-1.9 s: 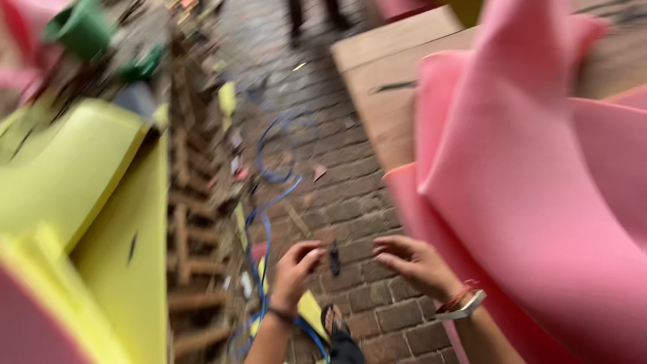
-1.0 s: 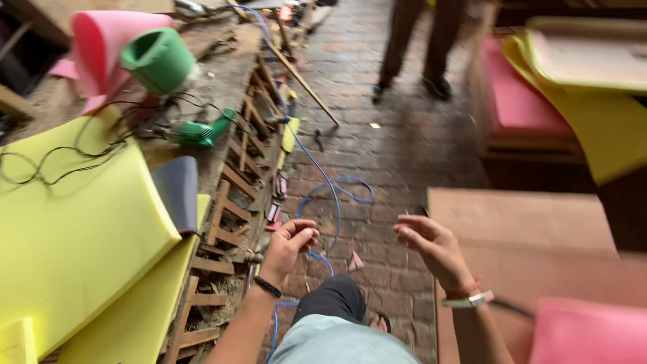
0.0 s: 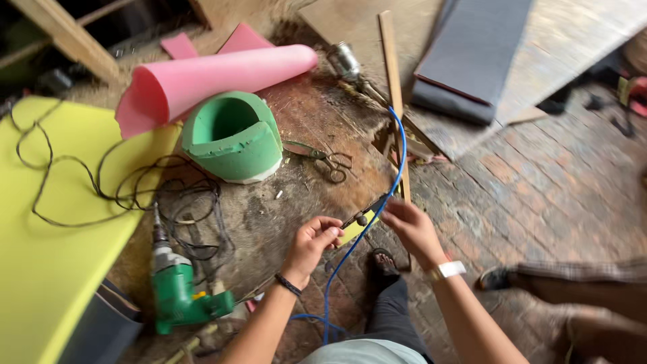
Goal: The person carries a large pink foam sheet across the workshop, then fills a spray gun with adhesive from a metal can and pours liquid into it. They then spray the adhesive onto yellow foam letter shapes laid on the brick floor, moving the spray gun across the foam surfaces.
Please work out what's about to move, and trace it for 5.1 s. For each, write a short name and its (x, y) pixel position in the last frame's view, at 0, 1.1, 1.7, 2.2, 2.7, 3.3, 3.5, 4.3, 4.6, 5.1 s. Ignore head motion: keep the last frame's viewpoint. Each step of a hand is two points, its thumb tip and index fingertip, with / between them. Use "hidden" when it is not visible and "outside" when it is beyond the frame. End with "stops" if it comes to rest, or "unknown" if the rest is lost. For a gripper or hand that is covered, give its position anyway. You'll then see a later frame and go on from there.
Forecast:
metal spray gun: (351, 71) (283, 83) outside outside outside outside outside outside outside outside
round metal spray gun lid: (339, 51) (269, 40) outside outside outside outside outside outside outside outside
blue air hose: (372, 222) (269, 289) outside outside outside outside outside outside outside outside
left hand: (334, 230)/(339, 227) (283, 230)/(279, 225) outside outside outside outside outside outside outside outside
right hand: (385, 213)/(385, 201) (300, 132)/(293, 119) outside outside outside outside outside outside outside outside

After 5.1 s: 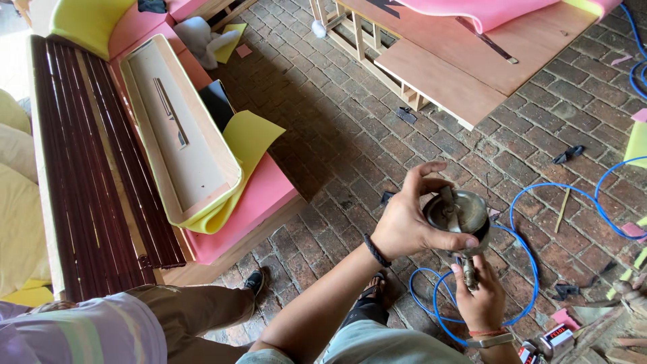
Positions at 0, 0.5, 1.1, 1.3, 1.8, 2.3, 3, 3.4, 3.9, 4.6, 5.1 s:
metal spray gun: (465, 241) (461, 251) (521, 307) outside outside outside (276, 213) (228, 283) outside outside outside
round metal spray gun lid: (456, 213) (509, 248) (513, 224) (611, 296) outside outside hidden hidden hidden hidden hidden
blue air hose: (516, 231) (541, 244) (578, 277) (591, 295) outside (590, 278) (348, 307) (337, 326) outside outside outside
left hand: (468, 245)/(440, 164) (457, 262)/(426, 183) (408, 186)/(441, 171) (500, 216)/(535, 234) outside (489, 287)/(498, 296) (253, 318)/(264, 305) (262, 361)/(265, 348) outside outside outside
right hand: (453, 265)/(473, 248) (458, 276)/(473, 262) (501, 338)/(525, 332) outside outside outside/(616, 362) (297, 262)/(292, 244) (272, 316)/(257, 303) outside outside outside

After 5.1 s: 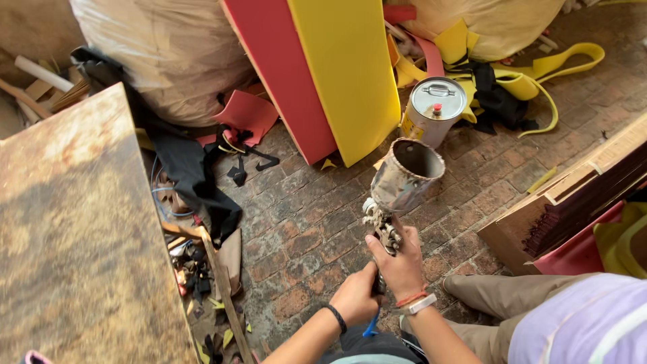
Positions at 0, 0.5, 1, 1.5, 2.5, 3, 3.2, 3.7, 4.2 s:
metal spray gun: (400, 188) (476, 143) (484, 120) (460, 154) (423, 173) (416, 168) (415, 166) (411, 197) (402, 231)
large metal adhesive can: (433, 113) (433, 113) (433, 113) (433, 113) (433, 113) (433, 113) (438, 118) (439, 137) (434, 159)
red plastic cap: (437, 109) (437, 109) (437, 109) (437, 109) (435, 127) (438, 104) (443, 116) (439, 141) (439, 180)
blue air hose: (371, 326) (404, 240) (418, 231) (426, 244) hidden hidden hidden hidden (420, 297)
left hand: (383, 300)/(378, 278) (399, 213)/(408, 201) (403, 141)/(410, 142) (393, 149)/(396, 152) (429, 138)/(420, 137) (435, 108)/(432, 112) (440, 119)/(436, 124) (431, 149)/(424, 153) (428, 188)/(425, 195)
right hand: (371, 239)/(387, 216) (431, 171)/(441, 163) (439, 130)/(453, 134) (429, 166)/(447, 167) (411, 184)/(425, 184) (405, 179)/(419, 181) (402, 178)/(416, 180) (397, 210)/(412, 210) (389, 247)/(404, 242)

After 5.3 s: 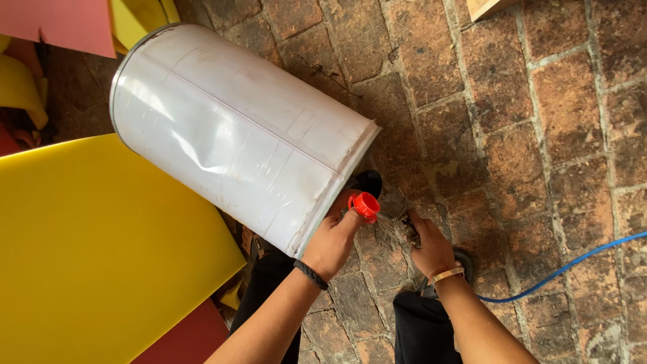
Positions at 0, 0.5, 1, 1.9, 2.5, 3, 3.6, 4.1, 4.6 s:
metal spray gun: (389, 204) (389, 205) (378, 205) (272, 104) (310, 46) (332, 80) (496, 224) hidden hidden
large metal adhesive can: (241, 136) (239, 135) (218, 130) (62, 51) (54, 36) (54, 36) (54, 36) (54, 36) hidden
red plastic cap: (365, 206) (364, 206) (306, 191) (20, 17) outside outside outside outside hidden
blue air hose: (566, 268) (564, 274) (570, 270) (509, 193) (475, 142) (491, 188) outside hidden hidden
left hand: (362, 205)/(368, 199) (360, 204)/(368, 199) (307, 186)/(323, 182) (75, 43)/(81, 43) (40, 29)/(25, 3) (56, 59)/(57, 53) (93, 182)/(35, 111) unknown
right hand: (412, 242)/(410, 208) (409, 242)/(407, 209) (395, 241)/(405, 212) (294, 156)/(306, 123) (285, 125)/(293, 105) (295, 168)/(303, 146) (390, 316)/(417, 270) unknown

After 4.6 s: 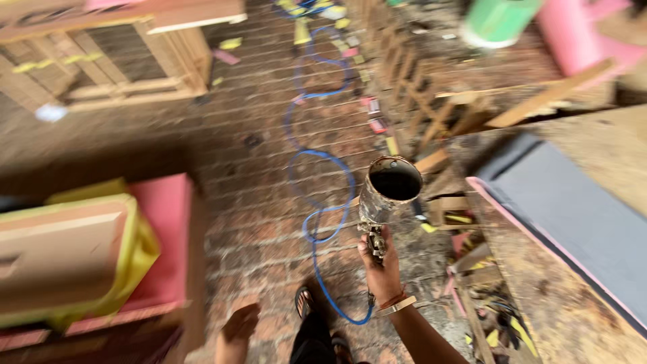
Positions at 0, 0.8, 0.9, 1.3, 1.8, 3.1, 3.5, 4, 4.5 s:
metal spray gun: (385, 197) (475, 103) (476, 93) (476, 55) (464, 61) (336, 24) (287, 22) (251, 20) (240, 5)
round metal spray gun lid: hidden (425, 27) (425, 27) (425, 27) (425, 27) outside outside (239, 8) outside
blue air hose: (339, 167) (334, 90) (341, 86) (360, 49) (370, 23) outside (314, 4) (292, 3) (288, 1)
left hand: (257, 314)/(257, 302) (366, 120)/(366, 122) (386, 104)/(385, 108) (421, 47)/(399, 56) (438, 48)/(419, 32) outside outside outside outside
right hand: (362, 245)/(374, 227) (435, 129)/(459, 124) (439, 117)/(460, 113) (442, 77)/(456, 73) (430, 73)/(449, 73) (335, 45)/(341, 30) (288, 41)/(296, 21) (257, 39)/(260, 21) (251, 24)/(250, 7)

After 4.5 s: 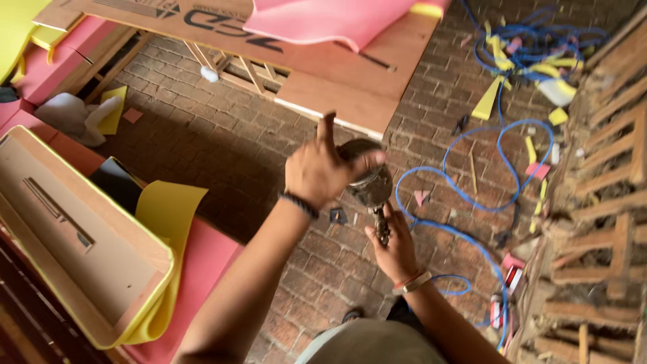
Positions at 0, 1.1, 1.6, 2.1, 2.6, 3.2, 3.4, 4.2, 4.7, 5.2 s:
metal spray gun: (372, 187) (542, 60) outside outside outside outside outside outside outside outside
round metal spray gun lid: (360, 157) (569, 20) outside outside outside outside outside outside outside outside
blue air hose: (455, 231) (493, 168) (521, 24) outside outside outside outside outside outside outside
left hand: (377, 155)/(324, 111) (411, 113)/(407, 115) (435, 19)/(441, 35) outside outside outside outside outside outside outside
right hand: (368, 229)/(385, 199) (505, 110)/(517, 94) (565, 5)/(569, 2) outside outside outside outside outside outside outside

